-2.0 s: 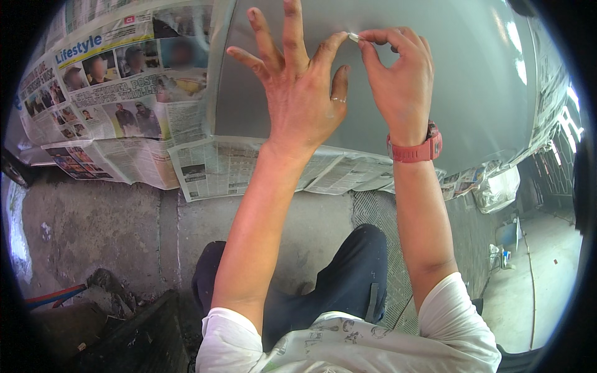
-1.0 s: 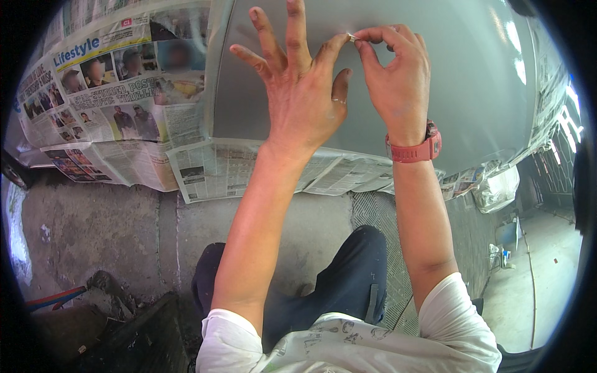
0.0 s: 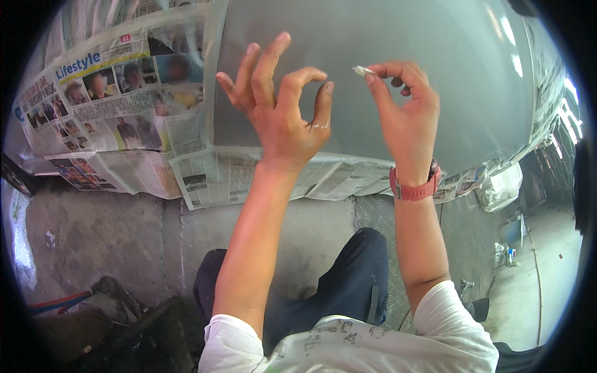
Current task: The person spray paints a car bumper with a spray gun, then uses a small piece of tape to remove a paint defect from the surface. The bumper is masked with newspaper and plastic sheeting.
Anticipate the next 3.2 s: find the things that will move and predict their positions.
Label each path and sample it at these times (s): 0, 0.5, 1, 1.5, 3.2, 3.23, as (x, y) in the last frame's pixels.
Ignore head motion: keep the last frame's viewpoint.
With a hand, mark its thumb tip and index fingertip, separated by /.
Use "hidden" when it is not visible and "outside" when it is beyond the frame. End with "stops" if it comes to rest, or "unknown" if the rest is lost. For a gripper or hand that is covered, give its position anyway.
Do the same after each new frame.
small piece of masking tape: (362, 71) (374, 129) (355, 204) (455, 258) (539, 225) (535, 232)
left hand: (326, 86)/(317, 71) (366, 134)/(357, 111) (343, 208)/(335, 200) (355, 321)/(345, 308) (546, 240)/(530, 221) (541, 249)/(525, 231)
right hand: (374, 78)/(373, 72) (382, 137)/(384, 132) (362, 207)/(363, 204) (460, 260)/(456, 262) (556, 232)/(532, 241) (554, 239)/(528, 247)

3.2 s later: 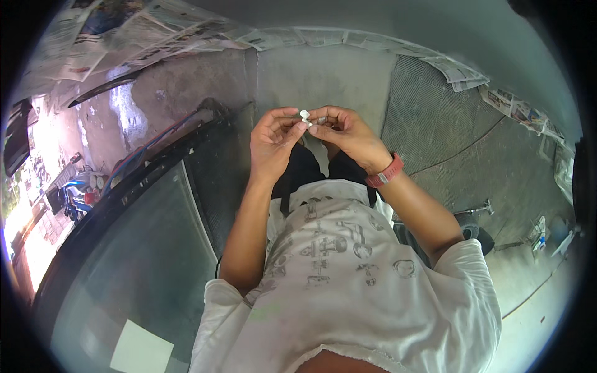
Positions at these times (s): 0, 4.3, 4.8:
small piece of masking tape: (305, 116) hidden (310, 6)
left hand: (304, 125)/(296, 110) (289, 186)/(289, 175) (289, 186)/(289, 175)
right hand: (310, 129)/(305, 119) (285, 4)/(295, 5) (284, 5)/(294, 6)

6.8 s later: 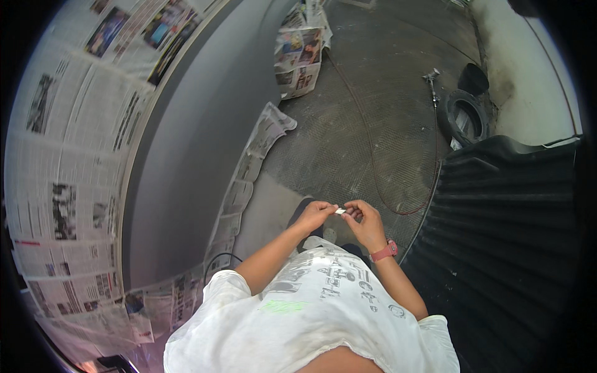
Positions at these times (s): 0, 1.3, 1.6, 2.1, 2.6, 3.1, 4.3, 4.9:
small piece of masking tape: (340, 212) (443, 66) (428, 29) hidden hidden hidden hidden hidden
left hand: (336, 206)/(335, 214) (387, 43)/(386, 48) (379, 18)/(379, 24) (381, 9)/(372, 7) outside outside outside outside
right hand: (344, 215)/(347, 208) (441, 55)/(441, 55) (440, 12)/(439, 10) (448, 34)/(447, 34) outside outside outside outside

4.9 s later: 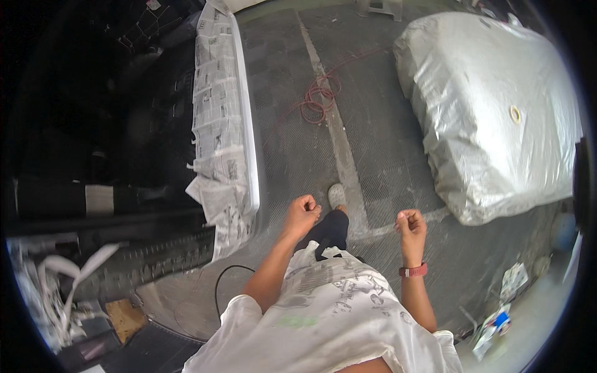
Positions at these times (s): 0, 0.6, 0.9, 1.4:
left hand: (321, 207)/(312, 210) (329, 120)/(323, 120) (331, 90)/(325, 93) (332, 5)/(331, 10)
right hand: (400, 215)/(400, 218) (433, 208)/(432, 207) (435, 87)/(440, 92) (405, 25)/(409, 30)

